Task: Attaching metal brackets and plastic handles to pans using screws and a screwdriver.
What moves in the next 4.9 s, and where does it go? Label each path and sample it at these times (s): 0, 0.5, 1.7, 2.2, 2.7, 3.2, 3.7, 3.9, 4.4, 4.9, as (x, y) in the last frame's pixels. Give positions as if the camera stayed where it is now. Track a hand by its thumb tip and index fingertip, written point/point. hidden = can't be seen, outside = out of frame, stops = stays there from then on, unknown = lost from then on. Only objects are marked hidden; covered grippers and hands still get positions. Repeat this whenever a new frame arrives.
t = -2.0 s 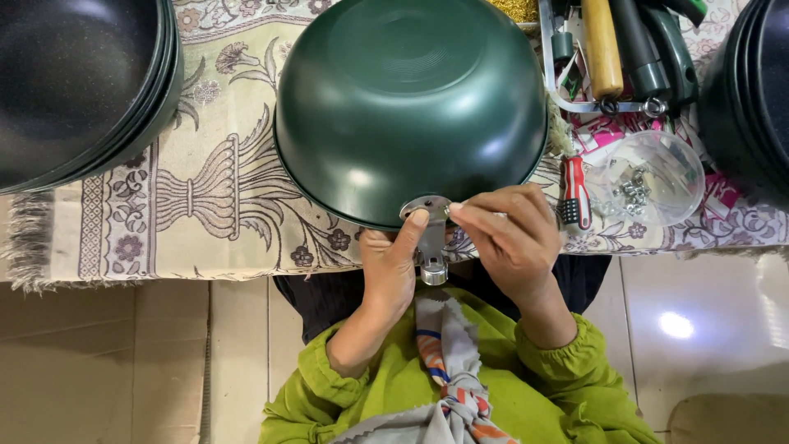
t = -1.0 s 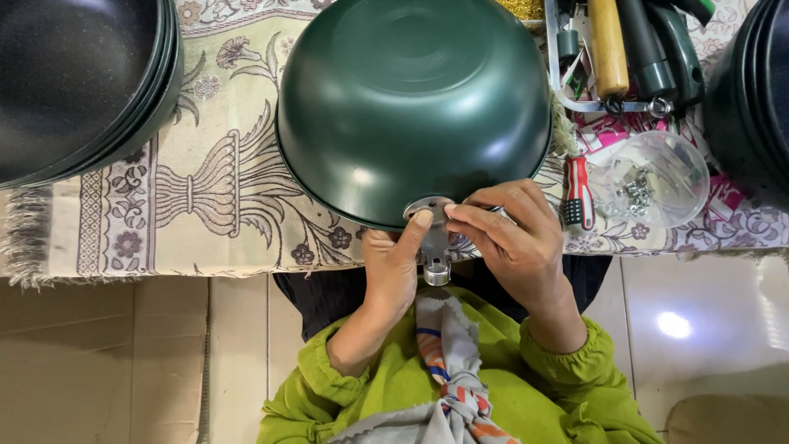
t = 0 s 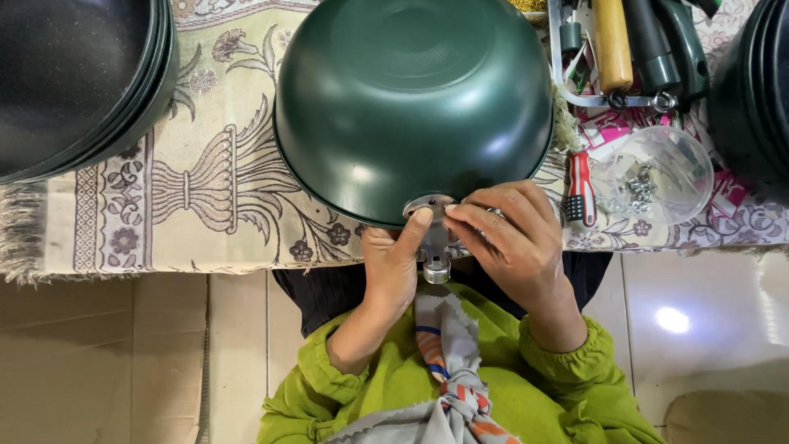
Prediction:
left hand: (437, 216)/(429, 196) (431, 214)/(424, 199) (429, 213)/(425, 196) (431, 214)/(427, 202) (429, 218)/(425, 209) (433, 217)/(427, 208) (432, 215)/(425, 203) (428, 219)/(422, 208) (425, 222)/(418, 209) (430, 216)/(426, 206)

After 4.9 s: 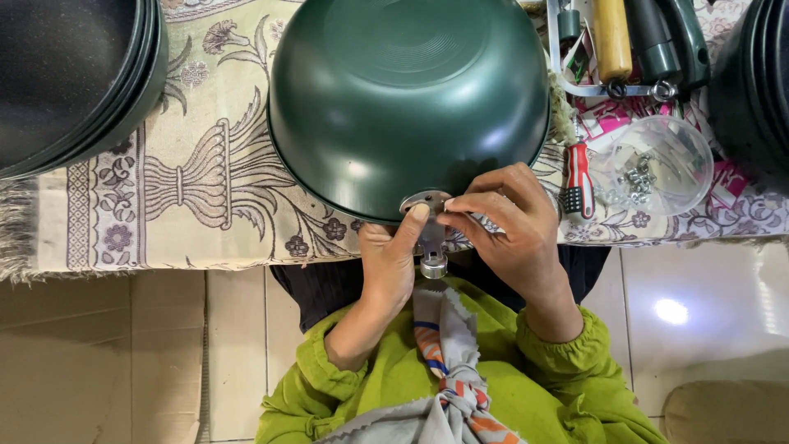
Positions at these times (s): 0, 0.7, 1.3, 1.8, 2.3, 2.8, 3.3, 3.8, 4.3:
dark green pan: (408, 97) (410, 95) (407, 93) (408, 91) (407, 87) (393, 72) (402, 82) (404, 85) (398, 91)
metal handle bracket: (432, 232) (432, 229) (425, 228) (426, 227) (416, 223) (353, 216) (392, 222) (405, 222) (406, 227)
small silver nut: (445, 207) (448, 205) (444, 202) (441, 201) (432, 195) (367, 184) (408, 194) (421, 194) (422, 200)
left hand: (426, 209)/(422, 199) (426, 208)/(420, 196) (422, 209)/(415, 194) (424, 208)/(413, 186) (410, 201)/(409, 195) (337, 193)/(353, 181) (377, 198)/(387, 189) (388, 200)/(402, 191) (387, 199)/(395, 188)
right hand: (443, 205)/(446, 202) (442, 204)/(450, 198) (440, 221)/(440, 199) (451, 216)/(454, 190) (453, 218)/(451, 203) (538, 151)/(532, 145) (513, 174)/(520, 165) (467, 181)/(463, 173) (421, 167)/(413, 135)

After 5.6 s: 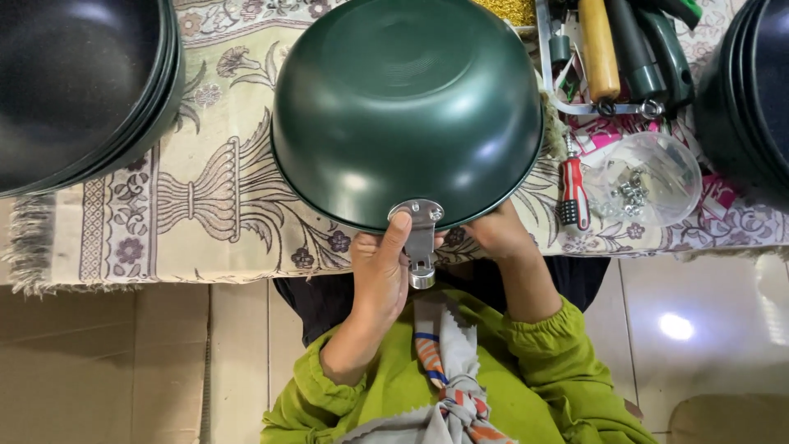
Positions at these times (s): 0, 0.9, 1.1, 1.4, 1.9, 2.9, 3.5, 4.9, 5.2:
small silver nut: hidden hidden hidden (479, 211) (422, 213) (422, 216) (419, 215) hidden hidden
left hand: (407, 217)/(415, 212) (406, 216)/(416, 212) (409, 215)/(419, 210) (418, 214)/(426, 207) (421, 221)/(422, 216) (421, 226)/(424, 224) (416, 232)/(421, 231) (414, 231)/(417, 220) (412, 233)/(416, 224)
right hand: (448, 211)/(438, 181) (513, 177)/(519, 173) (525, 176)/(527, 176) (476, 202)/(486, 208) (424, 207)/(425, 206) (427, 216)/(426, 214) stops

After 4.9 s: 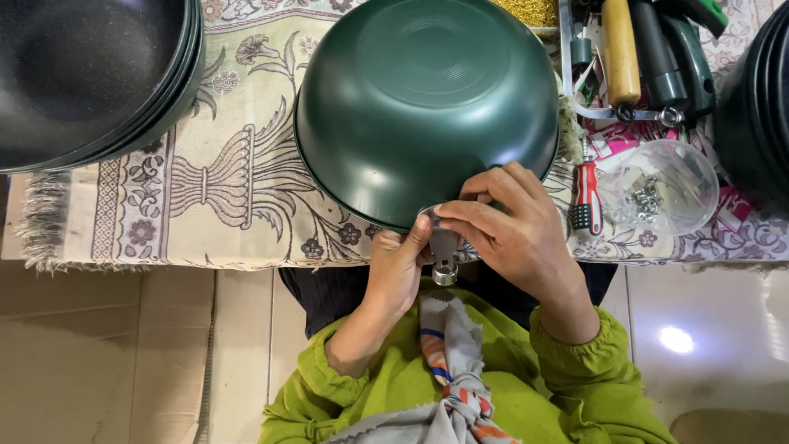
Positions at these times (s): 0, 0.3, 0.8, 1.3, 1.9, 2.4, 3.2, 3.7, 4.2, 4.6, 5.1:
right hand: (439, 214)/(440, 211) (443, 211)/(445, 207) (436, 214)/(445, 207) (439, 213)/(441, 211) (445, 211)/(449, 210) (440, 226)/(444, 218) (444, 244)/(452, 240) (439, 217)/(447, 215) (436, 241)/(444, 230) (437, 257)/(446, 246) (440, 211)/(443, 212)

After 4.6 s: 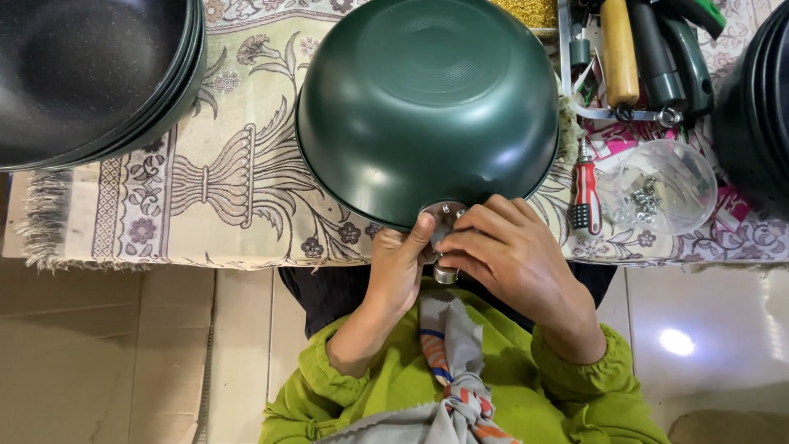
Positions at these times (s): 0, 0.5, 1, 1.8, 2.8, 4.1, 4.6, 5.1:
dark green pan: (428, 112) (427, 112) (428, 114) (427, 114) (431, 113) (438, 107) (430, 105) (436, 94)
metal handle bracket: (440, 236) (444, 242) (444, 243) (444, 244) (436, 245) (436, 242) (426, 236) (424, 221)
small silver nut: (459, 213) hidden hidden hidden hidden hidden (441, 211) (444, 195)
small silver nut: (445, 210) (442, 211) (440, 214) hidden hidden hidden (423, 205) (422, 185)
left hand: (429, 220)/(433, 209) (424, 226)/(429, 221) (430, 224)/(434, 219) (428, 222)/(434, 218) (417, 219)/(427, 213) (422, 211)/(432, 210) (407, 219)/(418, 212) (396, 199)/(416, 197)
right hand: (436, 256)/(445, 246) (439, 210)/(442, 211) (439, 204)/(443, 199) (440, 213)/(443, 209) (443, 218)/(454, 207) (446, 223)/(453, 198) (466, 218)/(471, 193) (537, 190)/(544, 177)

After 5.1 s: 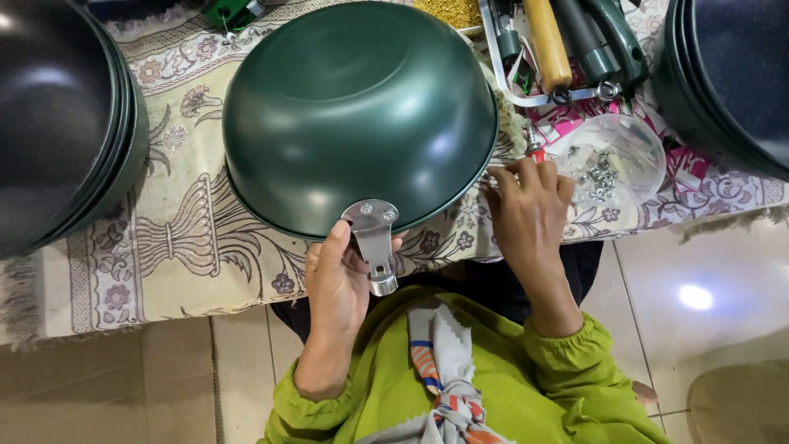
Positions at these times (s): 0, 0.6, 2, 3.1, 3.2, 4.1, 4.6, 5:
dark green pan: (360, 120) (362, 121) (357, 129) (357, 123) (356, 122) (370, 131) stops
metal handle bracket: (375, 243) (392, 237) (395, 245) (390, 240) (387, 238) (419, 243) (424, 258) (423, 259)
small silver nut: (390, 215) (407, 207) (410, 214) (406, 211) (403, 207) (432, 212) hidden hidden
small silver nut: (366, 208) (385, 200) (390, 209) (384, 202) (380, 201) (412, 207) hidden hidden
small silver nut: hidden hidden hidden hidden hidden (427, 236) (380, 238) (382, 238)
small silver screw: hidden hidden (377, 222) (365, 218) (362, 216) (395, 224) hidden hidden
left hand: (343, 227)/(363, 221) (362, 221)/(386, 220) (365, 224)/(372, 194) (359, 220)/(351, 198) (353, 217)/(345, 197) (387, 228)/(378, 207) (388, 233)/(384, 211) (387, 237)/(385, 212)
right hand: (489, 188)/(491, 175) (479, 188)/(484, 178) (426, 124)/(368, 142) (488, 175)/(481, 170) (483, 178)/(478, 172) (430, 230)/(431, 233) (385, 240)/(387, 240) (386, 237)/(385, 231)

